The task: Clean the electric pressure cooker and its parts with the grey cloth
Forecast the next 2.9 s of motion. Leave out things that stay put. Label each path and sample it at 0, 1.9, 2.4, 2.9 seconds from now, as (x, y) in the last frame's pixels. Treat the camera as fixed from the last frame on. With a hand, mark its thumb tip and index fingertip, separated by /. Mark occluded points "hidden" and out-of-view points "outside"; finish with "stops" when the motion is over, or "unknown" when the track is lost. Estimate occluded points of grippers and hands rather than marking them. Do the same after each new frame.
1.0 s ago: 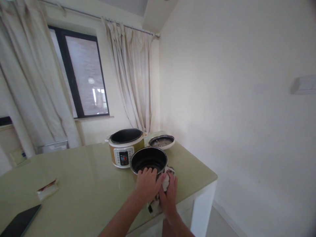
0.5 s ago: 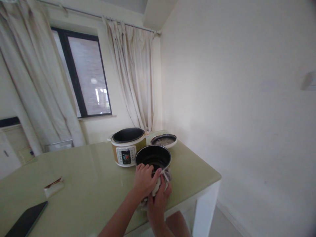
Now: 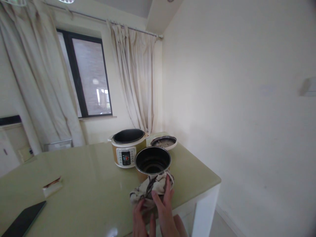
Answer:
copper-colored inner pot with black lining: (154, 164) (151, 184) (150, 176) (153, 167)
grey patterned cloth: (151, 188) (126, 174) hidden hidden
right hand: (155, 190)/(167, 176) (149, 207)/(159, 202) (138, 195)/(150, 192) (124, 171)/(137, 172)

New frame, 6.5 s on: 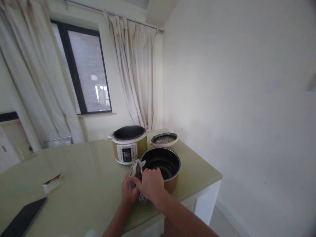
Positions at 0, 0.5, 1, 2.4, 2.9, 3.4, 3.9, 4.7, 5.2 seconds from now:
copper-colored inner pot with black lining: (160, 169) (160, 168) (156, 165) (157, 165) (154, 167) (156, 167) (154, 170) (155, 167) (154, 170)
right hand: (132, 177)/(145, 177) (162, 181)/(166, 171) (132, 176)/(145, 172) (144, 185)/(144, 167) (140, 181)/(152, 178) (138, 186)/(140, 168) (154, 172)/(162, 178) (143, 182)/(146, 174) (160, 166)/(165, 174)

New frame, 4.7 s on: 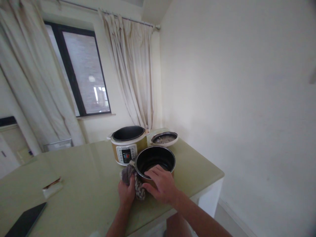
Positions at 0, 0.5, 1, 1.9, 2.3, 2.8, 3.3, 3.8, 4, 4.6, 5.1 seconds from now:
grey patterned cloth: (133, 179) (133, 179) (134, 179) (138, 180) (140, 187) (124, 175) (155, 169) (150, 169) (153, 168) (151, 171) (148, 174)
left hand: (132, 174)/(133, 174) (132, 174)/(134, 176) (138, 179)/(138, 180) (138, 174)/(138, 175) (149, 189)/(146, 185) (120, 171)/(120, 167) (162, 175)/(153, 169) (154, 174)/(148, 168) (159, 173)/(153, 166) (154, 176)/(149, 169) (151, 184)/(147, 173)
right hand: (143, 184)/(146, 175) (160, 166)/(166, 173) (137, 181)/(152, 179) (157, 165)/(165, 169) (130, 176)/(141, 164) (154, 158)/(157, 157) (161, 153)/(159, 156) (156, 155)/(158, 162) (154, 155)/(154, 162) (155, 162)/(154, 161) (161, 164)/(158, 164)

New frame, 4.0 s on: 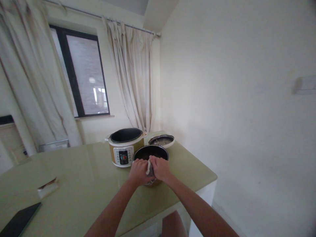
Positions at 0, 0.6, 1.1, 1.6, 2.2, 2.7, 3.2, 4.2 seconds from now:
copper-colored inner pot with black lining: (151, 164) (150, 168) (152, 171) (149, 169) (153, 172) (153, 173) (152, 168) (152, 170)
grey patterned cloth: (149, 170) (147, 173) (144, 176) (149, 175) (147, 177) (146, 177) (154, 174) (150, 177)
left hand: (154, 175)/(149, 168) (150, 178)/(145, 171) (146, 185)/(142, 174) (152, 181)/(147, 174) (150, 185)/(145, 176) (150, 188)/(147, 176) (158, 179)/(152, 173) (154, 185)/(150, 173)
right hand: (150, 157)/(150, 164) (150, 164)/(150, 163) (157, 166)/(153, 166) (146, 170)/(149, 169) (157, 167)/(157, 170) (159, 170)/(159, 172) (151, 169)/(154, 168) (152, 174)/(155, 171)

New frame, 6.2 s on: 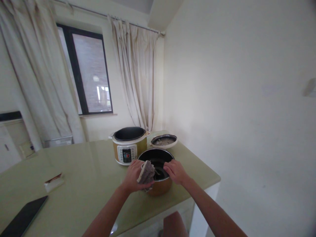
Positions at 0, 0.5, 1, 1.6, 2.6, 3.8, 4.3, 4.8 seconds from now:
grey patterned cloth: (147, 174) (152, 176) (157, 172) (150, 175) (150, 176) (146, 170) (149, 168) (148, 167)
left hand: (153, 181)/(150, 167) (156, 186)/(152, 171) (160, 179)/(157, 170) (156, 183)/(150, 171) (156, 184)/(151, 171) (156, 165)/(155, 148) (137, 161)/(141, 157) (141, 175)/(142, 166)
right hand: (162, 167)/(164, 172) (160, 175)/(161, 173) (157, 171)/(158, 170) (165, 163)/(164, 171) (157, 173)/(159, 173) (150, 178)/(157, 176) (153, 166)/(153, 168) (146, 178)/(140, 170)

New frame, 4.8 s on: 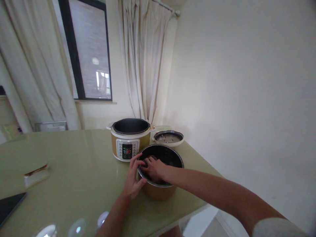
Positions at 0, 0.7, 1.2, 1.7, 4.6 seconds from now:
grey patterned cloth: (150, 166) (165, 173) (154, 163) (160, 180) (160, 170)
left hand: (146, 179)/(145, 165) (154, 178)/(145, 170) (154, 181)/(145, 172) (154, 184)/(144, 173) (155, 171)/(164, 168)
right hand: (147, 178)/(141, 168) (159, 177)/(156, 179) (154, 156)/(148, 154) (169, 187)/(163, 185) (170, 159)/(170, 152)

